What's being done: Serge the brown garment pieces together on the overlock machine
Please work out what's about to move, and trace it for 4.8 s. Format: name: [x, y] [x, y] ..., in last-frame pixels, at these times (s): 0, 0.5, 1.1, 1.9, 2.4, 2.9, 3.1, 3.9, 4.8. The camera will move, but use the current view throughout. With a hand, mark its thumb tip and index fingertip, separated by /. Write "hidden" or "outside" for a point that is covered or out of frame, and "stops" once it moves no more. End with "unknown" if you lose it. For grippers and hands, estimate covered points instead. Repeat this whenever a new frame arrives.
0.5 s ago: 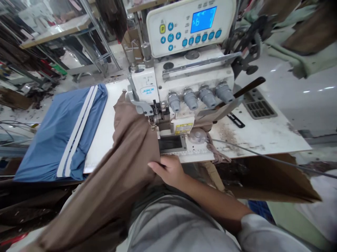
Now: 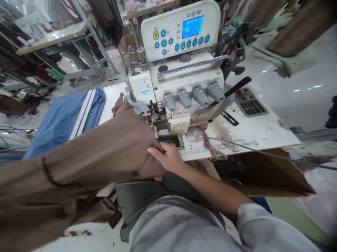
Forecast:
brown garment: [95, 161] [99, 148] [98, 146] [103, 144] [92, 150] [91, 147] [82, 147] [83, 165] [84, 176]
right hand: [148, 149]/[162, 156] [153, 178]/[155, 169] [155, 150]/[161, 161] [152, 163]/[167, 171] [152, 147]/[159, 157] [155, 140]/[151, 151] [154, 146]/[153, 155] [159, 165]/[149, 164] [150, 180]/[147, 179]

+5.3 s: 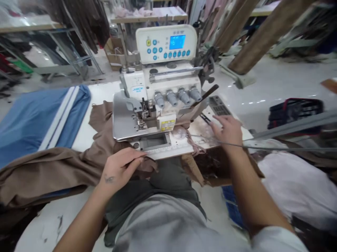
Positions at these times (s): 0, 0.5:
brown garment: [82, 168] [75, 165]

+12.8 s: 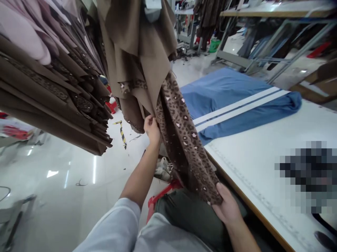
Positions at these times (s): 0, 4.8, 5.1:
brown garment with leopard-print panel: [171, 122] hidden outside

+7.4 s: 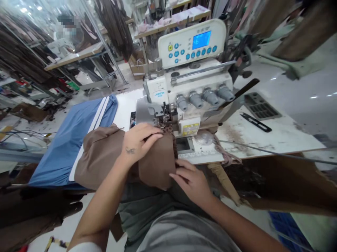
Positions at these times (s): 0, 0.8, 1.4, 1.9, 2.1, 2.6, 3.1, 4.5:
brown garment with leopard-print panel: [126, 157] [123, 146] [126, 135] [133, 132] [124, 134] [129, 146] [124, 146] [127, 137]
left hand: [159, 135]/[162, 135] [154, 143]/[163, 131] [154, 130]/[152, 126] [160, 152]/[162, 137] [163, 155]/[163, 134] [125, 177]/[127, 172] [112, 162]/[110, 162] [133, 153]/[135, 137]
right hand: [170, 172]/[171, 180] [169, 175]/[174, 185] [168, 159]/[175, 171] [166, 153]/[175, 165] [165, 157]/[175, 168] [164, 159]/[176, 172] [162, 169]/[171, 181] [162, 174]/[169, 185]

